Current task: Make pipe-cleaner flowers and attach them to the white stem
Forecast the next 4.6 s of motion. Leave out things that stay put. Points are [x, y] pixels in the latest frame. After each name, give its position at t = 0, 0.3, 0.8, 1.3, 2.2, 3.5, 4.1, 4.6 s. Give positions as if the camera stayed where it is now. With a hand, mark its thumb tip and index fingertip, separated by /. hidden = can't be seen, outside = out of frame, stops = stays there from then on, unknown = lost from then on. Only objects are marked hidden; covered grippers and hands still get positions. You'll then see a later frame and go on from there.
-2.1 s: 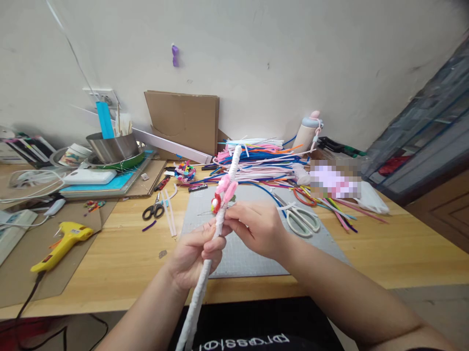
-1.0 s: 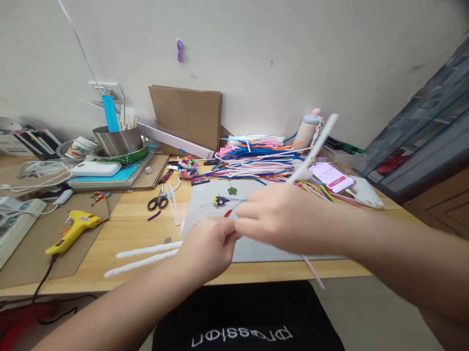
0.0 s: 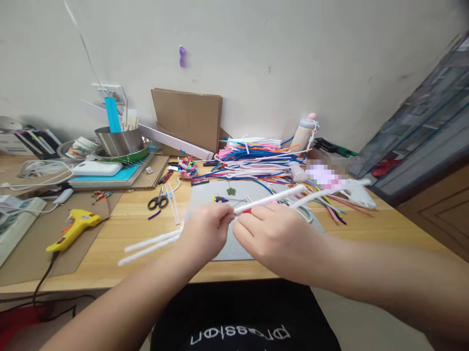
white stem with red and pink flowers: [234, 212] [252, 239] [237, 217] [235, 215] [235, 201] [197, 189] [212, 195] [215, 195]
white pipe cleaner: [319, 194] [283, 235] [294, 247] [321, 214] [302, 250] [237, 182] [253, 181] [257, 184]
red pipe-cleaner leaf on wire: [226, 211] [226, 211] [226, 211] [226, 211] [226, 211] [226, 211] [216, 189] [218, 184]
left hand: [230, 218]/[236, 225] [246, 242]/[252, 248] [240, 220]/[233, 233] [237, 217]/[237, 226] [241, 202]/[240, 210] [201, 186]/[201, 187] [218, 192]/[218, 193] [222, 192]/[220, 193]
right hand: [247, 229]/[249, 237] [251, 219]/[256, 223] [249, 214]/[251, 217] [259, 236]/[257, 243] [249, 209]/[245, 215] [237, 202]/[233, 201] [215, 196]/[214, 195] [223, 190]/[222, 188]

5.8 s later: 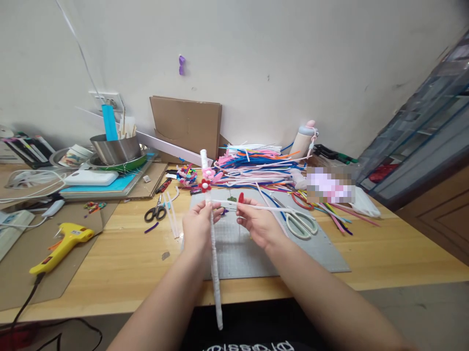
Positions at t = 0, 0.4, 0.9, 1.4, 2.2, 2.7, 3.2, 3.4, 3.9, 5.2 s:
white stem with red and pink flowers: [209, 205] [197, 204] [215, 211] [240, 223] [246, 233] [259, 255] [237, 218] [244, 242] [242, 220] [243, 207]
white pipe cleaner: [264, 208] [248, 204] [255, 267] [281, 277] [336, 259] [263, 246] [245, 235] [321, 213] [299, 253] hidden
red pipe-cleaner leaf on wire: [241, 198] [231, 229] stops
left hand: [215, 202]/[215, 202] [200, 204]/[202, 203] [225, 214]/[224, 218] [244, 224]/[243, 230] [248, 238]/[248, 241] [260, 262]/[263, 270] [240, 226]/[241, 229] [246, 247]/[251, 254] [245, 226]/[241, 229] [253, 208]/[248, 212]
right hand: [237, 205]/[239, 203] [235, 225]/[236, 209] [256, 246]/[243, 248] [250, 231]/[247, 232] [264, 253]/[261, 262] [269, 249]/[268, 250] [256, 248]/[253, 257] [269, 250]/[266, 258] [255, 231]/[253, 230] [260, 225]/[251, 216]

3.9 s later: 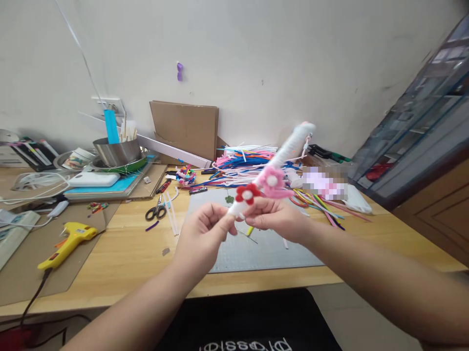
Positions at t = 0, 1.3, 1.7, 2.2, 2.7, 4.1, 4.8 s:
white stem with red and pink flowers: [233, 213] [237, 203] [241, 215] [241, 220] [263, 266] [248, 201] [266, 198]
white pipe cleaner: [283, 240] hidden [250, 227] [248, 234] [263, 251] hidden [287, 229]
left hand: [236, 217]/[232, 221] [245, 204]/[242, 208] [248, 215]/[246, 222] [245, 222]/[244, 226] [256, 268]/[264, 271] [256, 204]/[246, 203] [224, 225]/[229, 221]
right hand: [245, 222]/[243, 221] [251, 218]/[243, 211] [251, 224]/[249, 228] [254, 237]/[251, 240] [267, 246]/[262, 252] [248, 201]/[250, 207] [267, 195]/[269, 198]

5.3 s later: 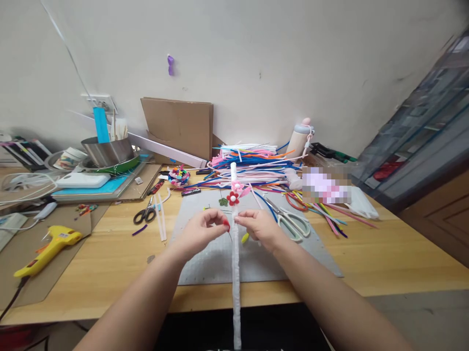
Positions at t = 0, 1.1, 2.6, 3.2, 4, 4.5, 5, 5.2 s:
white stem with red and pink flowers: [235, 219] [224, 216] [227, 215] stops
red pipe-cleaner leaf on wire: [226, 223] [217, 203] stops
left hand: [227, 226]/[226, 226] [227, 210]/[222, 211] [225, 210]/[223, 212] stops
right hand: [234, 217]/[236, 222] [223, 212]/[225, 218] [224, 214]/[227, 220] [225, 214]/[229, 220] [223, 216]/[226, 221] [223, 216]/[226, 220] [224, 218]/[225, 221] [224, 219]/[223, 222]

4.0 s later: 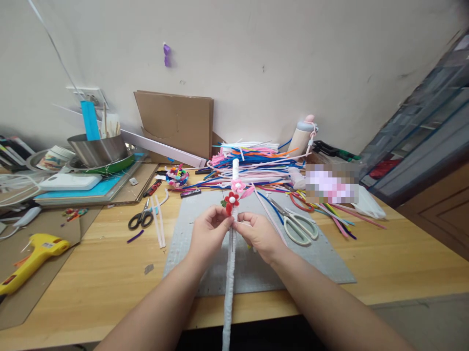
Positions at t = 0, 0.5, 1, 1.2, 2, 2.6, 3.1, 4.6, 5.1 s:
red pipe-cleaner leaf on wire: [229, 209] [229, 208] [227, 209] [225, 207] [223, 208] [220, 211] [224, 212] [228, 200] [229, 199]
left hand: [234, 218]/[231, 217] [235, 218]/[230, 218] [235, 218]/[231, 220] [234, 216]/[230, 220] [230, 215]/[229, 217] [225, 210]/[223, 215] [223, 207]/[222, 208] [238, 218]/[241, 224] [236, 219]/[238, 225]
right hand: [230, 221]/[233, 226] [231, 221]/[232, 225] [230, 224]/[231, 226] [231, 225]/[229, 227] [232, 224]/[231, 226] [230, 226]/[229, 227] [230, 227]/[231, 229] [239, 216]/[236, 219] [244, 226]/[239, 231]

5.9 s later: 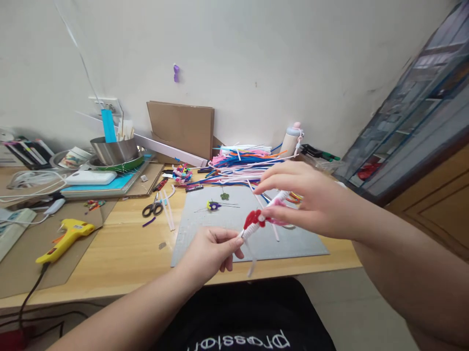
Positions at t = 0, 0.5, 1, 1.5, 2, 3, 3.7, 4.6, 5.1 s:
white stem with red and pink flowers: [244, 235] [250, 248] [251, 248] [251, 246] [251, 247] [252, 250] [250, 244] stops
white pipe cleaner: [253, 261] [258, 270] [261, 270] [263, 265] [264, 274] [264, 274] [262, 268] [259, 267] [256, 268]
red pipe-cleaner leaf on wire: [249, 219] [254, 231] [250, 228] [250, 225] [249, 222] [245, 226] [243, 220] [245, 228] hidden
left hand: [247, 239]/[248, 254] [254, 251]/[254, 271] [256, 251]/[256, 266] [254, 248]/[257, 258] [254, 249]/[254, 260] [257, 251]/[256, 267] [252, 246]/[254, 256] [251, 246]/[251, 258] [250, 250]/[253, 261]
right hand: [267, 213]/[259, 200] [246, 228]/[257, 223] [259, 242]/[257, 246] [254, 240]/[252, 240] [255, 240]/[252, 237] [251, 241]/[250, 237] [244, 235]/[250, 231] [248, 227]/[240, 224] [257, 233]/[263, 239]

